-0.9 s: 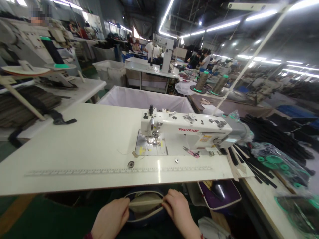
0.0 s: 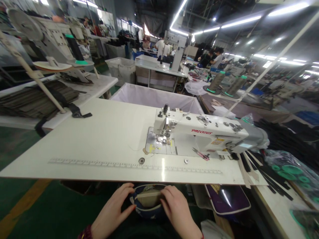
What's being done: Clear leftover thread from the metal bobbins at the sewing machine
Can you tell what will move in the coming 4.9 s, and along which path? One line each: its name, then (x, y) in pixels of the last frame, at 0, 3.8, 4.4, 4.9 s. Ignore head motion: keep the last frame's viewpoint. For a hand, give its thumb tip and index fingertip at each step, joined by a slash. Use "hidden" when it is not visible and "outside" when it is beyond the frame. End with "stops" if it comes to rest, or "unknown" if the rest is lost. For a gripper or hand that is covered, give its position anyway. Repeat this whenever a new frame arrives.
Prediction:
left hand: (133, 204)/(135, 194) (202, 188)/(220, 192) (211, 201)/(221, 193) (212, 212)/(224, 216)

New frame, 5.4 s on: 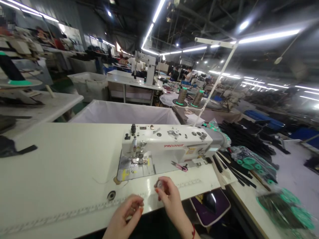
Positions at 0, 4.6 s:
silver metal bobbin: (159, 184) (137, 224)
left hand: (141, 209)/(144, 205) (127, 227)/(134, 222)

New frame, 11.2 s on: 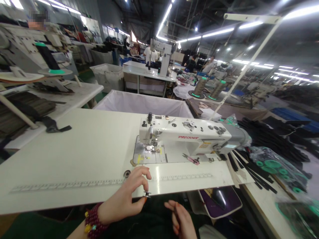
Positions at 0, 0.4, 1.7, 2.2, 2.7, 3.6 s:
left hand: (140, 195)/(146, 194) (135, 195)/(140, 194) (157, 178)/(162, 177) (142, 192)/(145, 190) (145, 209)/(146, 222) (145, 204)/(144, 216)
right hand: (176, 201)/(169, 202) (171, 209)/(167, 219) unknown

